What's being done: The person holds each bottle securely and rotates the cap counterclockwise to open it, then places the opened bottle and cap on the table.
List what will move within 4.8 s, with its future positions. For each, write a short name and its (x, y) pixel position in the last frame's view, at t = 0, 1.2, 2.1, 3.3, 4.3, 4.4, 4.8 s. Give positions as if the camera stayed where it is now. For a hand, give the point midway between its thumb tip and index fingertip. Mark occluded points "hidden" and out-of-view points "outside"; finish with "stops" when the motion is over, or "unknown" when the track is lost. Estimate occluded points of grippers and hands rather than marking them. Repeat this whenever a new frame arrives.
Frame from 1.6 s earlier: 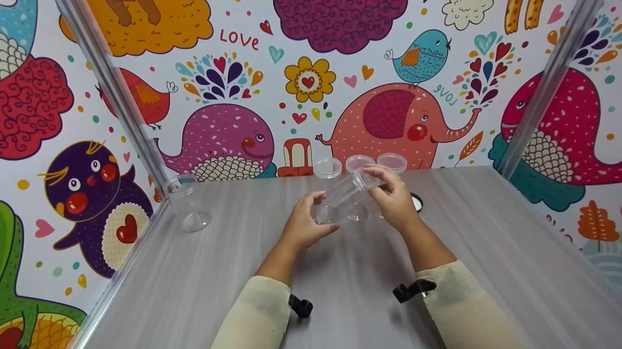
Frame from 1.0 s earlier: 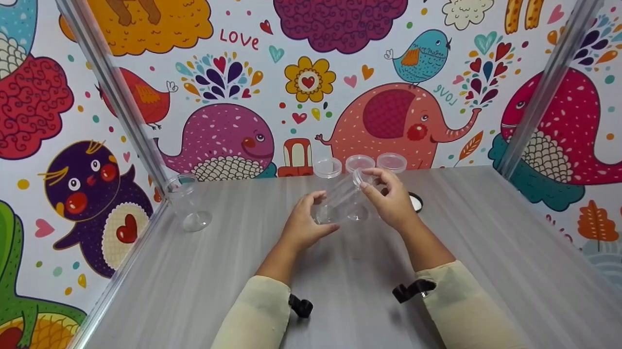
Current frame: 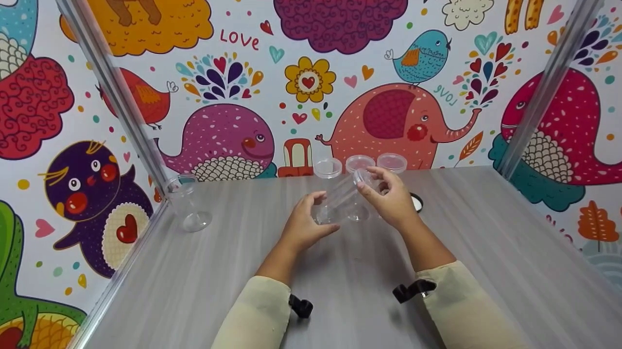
wide clear plastic bottle: (341, 198) (255, 186) (220, 192) stops
clear plastic cap: (364, 180) (414, 169) (437, 199) (439, 205) hidden hidden hidden
left hand: (333, 213) (255, 199) (227, 207) (221, 212) (298, 210) (303, 209) (319, 207)
right hand: (362, 181) (412, 166) (445, 198) (443, 194) (420, 175) (418, 175) (409, 175)

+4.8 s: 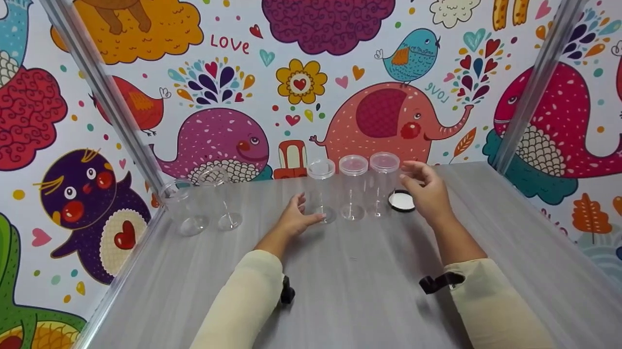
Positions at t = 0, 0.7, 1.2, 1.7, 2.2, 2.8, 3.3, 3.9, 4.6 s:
slim clear plastic bottle: (323, 195) (320, 195) (314, 198) (315, 197) (332, 195) (338, 199) stops
translucent whitish plastic cap: (321, 168) (319, 168) (311, 169) (320, 166) (350, 172) (357, 180) stops
left hand: (314, 208) (321, 205) (317, 206) (318, 209) (328, 207) (333, 214) stops
right hand: (402, 173) (398, 175) (396, 174) (385, 173) (363, 171) (353, 180) stops

